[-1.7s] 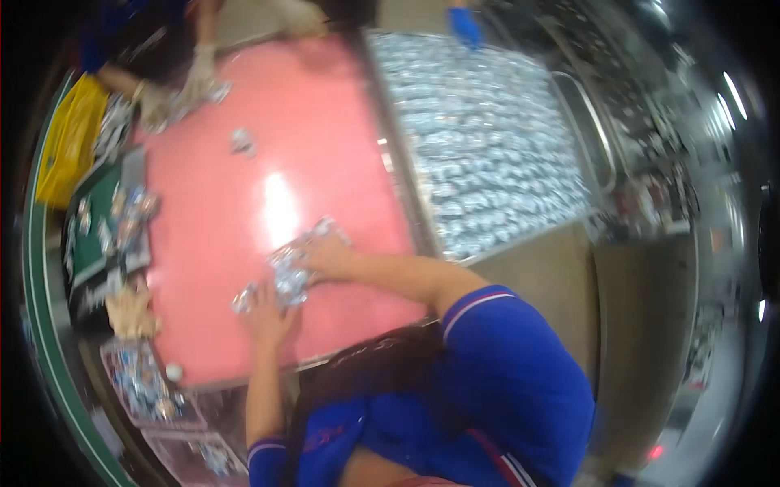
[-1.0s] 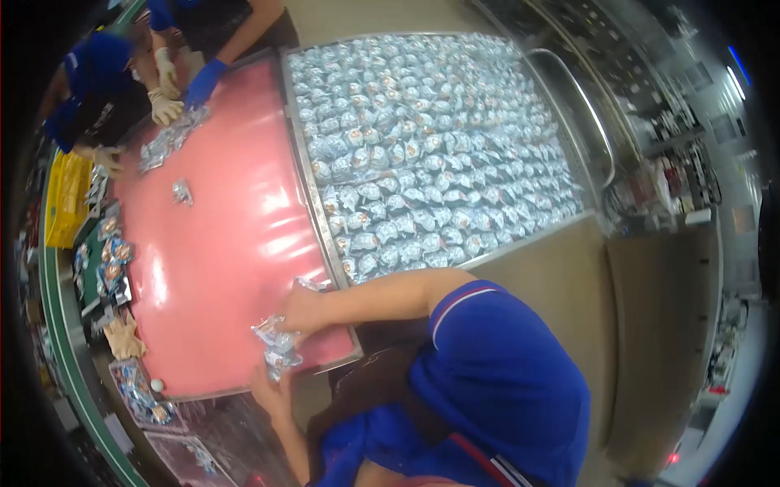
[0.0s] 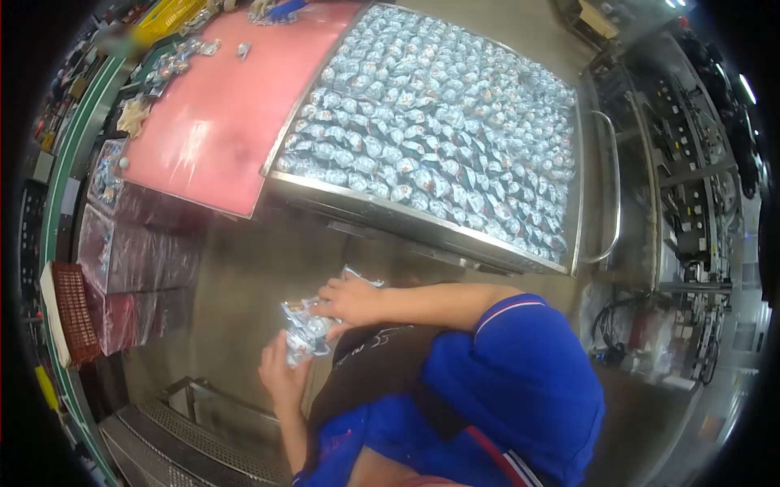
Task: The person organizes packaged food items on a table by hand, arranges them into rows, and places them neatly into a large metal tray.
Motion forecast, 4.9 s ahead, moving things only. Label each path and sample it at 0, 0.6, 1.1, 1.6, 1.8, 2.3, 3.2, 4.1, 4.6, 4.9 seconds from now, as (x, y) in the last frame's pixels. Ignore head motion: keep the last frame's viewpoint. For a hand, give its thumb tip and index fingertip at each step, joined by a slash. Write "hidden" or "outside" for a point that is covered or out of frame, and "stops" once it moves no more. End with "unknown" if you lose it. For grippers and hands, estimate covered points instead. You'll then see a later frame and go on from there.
bunch of silver food packets: (312, 326) (553, 233) (537, 241) (539, 242) (540, 243) (535, 241) hidden hidden hidden hidden
left hand: (311, 359)/(282, 334) (546, 246)/(550, 215) (528, 248)/(533, 227) (534, 252)/(534, 229) (533, 253)/(533, 231) (530, 254)/(525, 232) (311, 359)/(304, 350) (252, 327)/(249, 324) (170, 238)/(168, 228) (149, 192)/(151, 182)
right hand: (333, 339)/(315, 311) (553, 253)/(562, 230) (542, 257)/(547, 239) (543, 254)/(548, 236) (543, 252)/(549, 237) (543, 255)/(551, 238) (336, 310)/(324, 306) (245, 133)/(251, 122) (240, 133)/(247, 118) (238, 133)/(245, 120)

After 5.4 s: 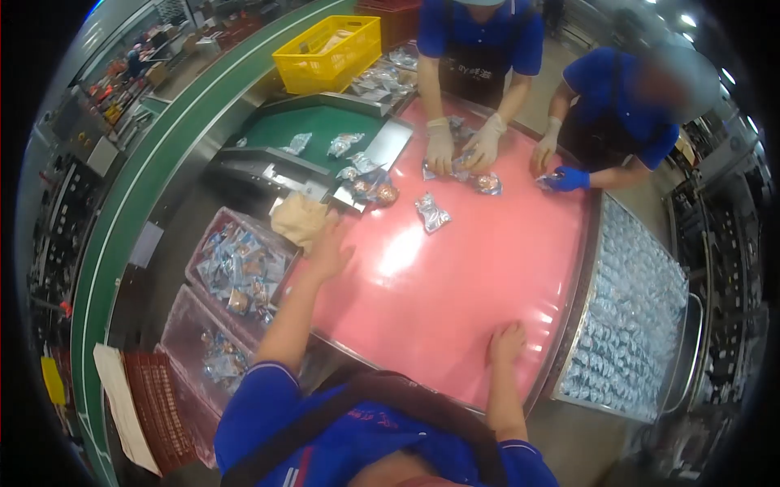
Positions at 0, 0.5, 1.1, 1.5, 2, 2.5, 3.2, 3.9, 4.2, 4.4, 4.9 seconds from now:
silver food packet: hidden hidden (432, 273) (402, 304) (387, 317) (396, 313) (404, 319) (406, 317) (412, 321) stops
silver food packet: hidden hidden hidden (436, 287) (436, 287) (430, 309) (426, 323) stops
silver food packet: (379, 192) (379, 192) (441, 298) (443, 303) (477, 310) (477, 320) (454, 320) (440, 324) stops
silver food packet: hidden hidden (465, 284) (474, 292) (480, 281) (480, 281) (480, 281) (480, 281) (481, 282) (457, 328) (458, 331)
silver food packet: hidden hidden (437, 251) (433, 269) (433, 269) (433, 269) (433, 269) (433, 269) (433, 269) (437, 276) (429, 269)
silver food packet: hidden hidden (473, 331) (526, 350) (526, 350) (526, 350) (526, 350) (526, 350) (526, 350) (526, 350) (523, 341)
left hand: (350, 248)/(350, 222) (367, 154)/(363, 131) (429, 290)/(442, 271) (389, 284)/(399, 269) (376, 323)/(373, 299) (393, 326)/(382, 302) (398, 331)/(390, 301) (392, 326)/(384, 299) (405, 293)/(403, 270) (427, 282)/(426, 263) (426, 272)/(433, 261)
right hand: (499, 329)/(516, 321) (494, 328)/(516, 322) (494, 328)/(514, 322) (469, 314)/(473, 303) (480, 326)/(488, 309) (427, 326)/(436, 307) (458, 330)/(456, 319) (453, 323)/(463, 311) (472, 292)/(483, 278) (456, 342)/(462, 324) (521, 349)/(530, 340)

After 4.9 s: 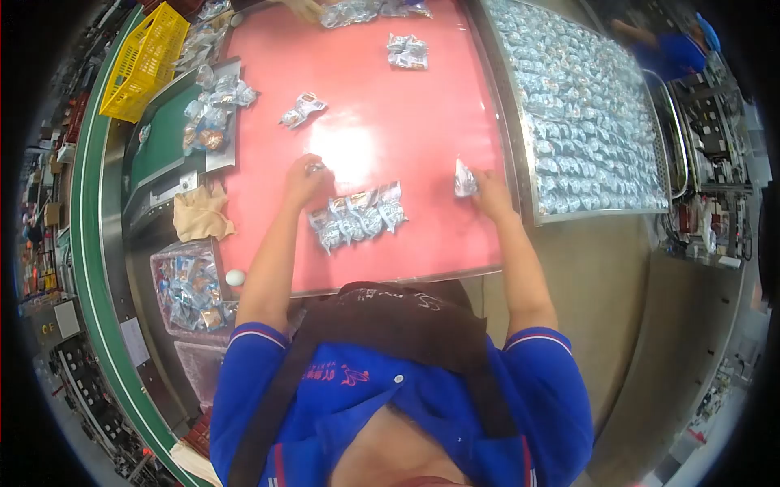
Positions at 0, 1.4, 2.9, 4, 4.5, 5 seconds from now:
bunch of silver food packets: hidden (366, 216) (595, 307) (657, 191) stops
left hand: (318, 173)/(318, 158) (352, 246)/(346, 216) (590, 335)/(592, 317) (654, 197)/(653, 182) (656, 195)/(651, 180) (659, 206)/(659, 189)
right hand: (471, 189)/(475, 174) (380, 219)/(368, 207) (598, 306)/(597, 301) (661, 199)/(658, 184) stops

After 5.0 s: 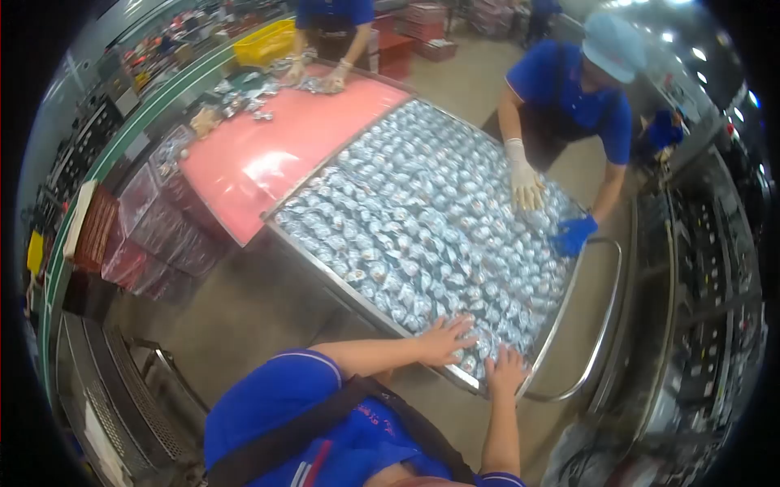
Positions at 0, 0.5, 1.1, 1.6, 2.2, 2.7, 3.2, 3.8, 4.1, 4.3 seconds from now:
bunch of silver food packets: hidden hidden hidden hidden (226, 87) (232, 93) (243, 105) hidden hidden hidden
left hand: (458, 360)/(475, 339) (268, 322)/(272, 309) (209, 333)/(208, 326) (173, 263)/(174, 260) (195, 164)/(199, 156) (235, 90)/(237, 81) (238, 122)/(245, 113) (219, 145)/(228, 138) (218, 158)/(227, 154) (214, 164)/(220, 157)
right hand: (489, 361)/(505, 347) (322, 309)/(319, 297) (207, 271)/(206, 268) (187, 201)/(186, 199) (240, 185)/(243, 184) (246, 188)/(250, 189) (246, 190)/(251, 189) (232, 156)/(232, 149) (233, 167)/(236, 158) (228, 168)/(230, 160)

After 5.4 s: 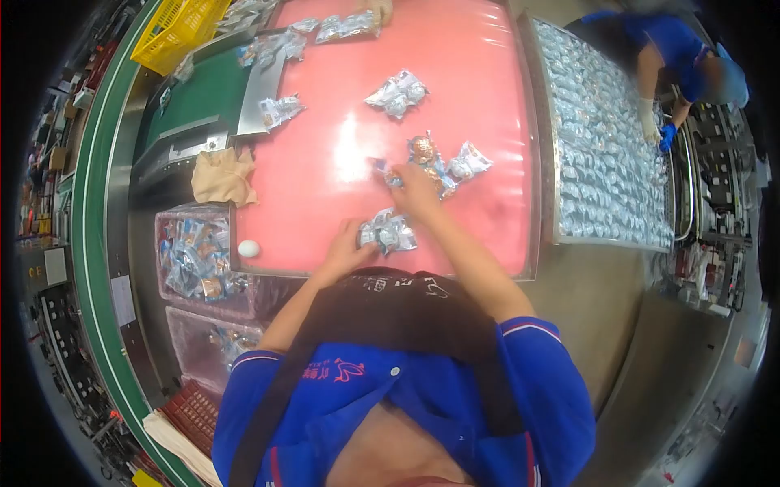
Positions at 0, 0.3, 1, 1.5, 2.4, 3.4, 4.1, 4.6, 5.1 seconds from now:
silver food packet: (389, 174) (412, 227) (424, 226) (433, 224) (433, 221) hidden hidden hidden hidden
silver food packet: (440, 181) (440, 181) (436, 226) (434, 222) (432, 221) hidden hidden hidden hidden
silver food packet: (468, 163) (468, 163) (468, 163) (470, 162) (451, 215) hidden hidden hidden hidden
bunch of silver food packets: hidden hidden hidden hidden hidden (449, 223) (517, 321) (560, 361) (668, 258)
left hand: (373, 245)/(365, 221) (380, 242)/(371, 219) (375, 241)/(370, 221) (373, 242)/(369, 219) (372, 247)/(369, 215) (407, 252)/(409, 221) (476, 332)/(475, 305) (530, 372)/(521, 356) (635, 271)/(643, 250)
right hand: (396, 186)/(396, 169) (426, 240)/(428, 243) (448, 210)/(438, 205) (462, 174)/(467, 156) (420, 152)/(429, 130) (430, 250)/(428, 220) (503, 319)/(492, 291) (551, 357)/(538, 339) (644, 267)/(647, 245)

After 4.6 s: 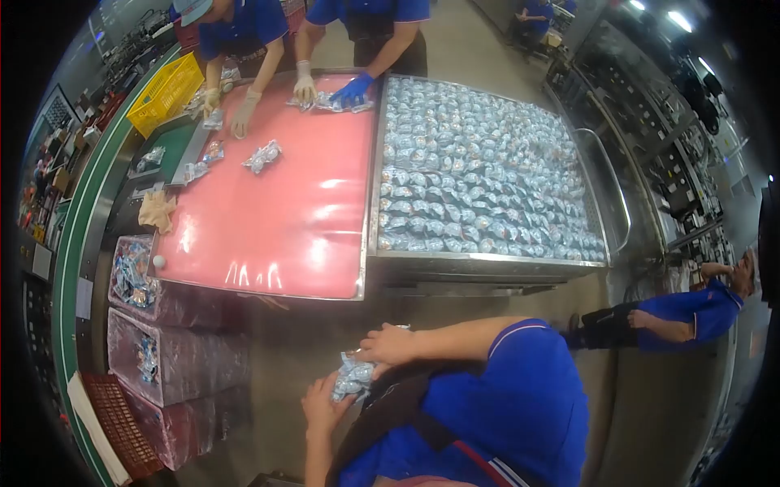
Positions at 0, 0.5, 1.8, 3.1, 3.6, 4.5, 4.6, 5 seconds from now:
bunch of silver food packets: (357, 371) (517, 254) (573, 225) hidden hidden hidden hidden hidden
bunch of silver food packets: hidden hidden hidden hidden hidden (167, 152) (165, 147) (182, 160)
left hand: (354, 399)/(337, 375) (506, 274)/(508, 245) (571, 231)/(564, 219) (358, 383)/(346, 373) (304, 385)/(295, 377) (186, 189)/(180, 172) (173, 162)/(167, 149) (185, 159)/(185, 153)
right hand: (377, 382)/(357, 358) (529, 271)/(521, 243) (578, 229)/(577, 217) (391, 284)/(383, 279) (280, 258)/(283, 256) (265, 239)/(274, 244) (265, 238)/(275, 243) (275, 235)/(281, 245)

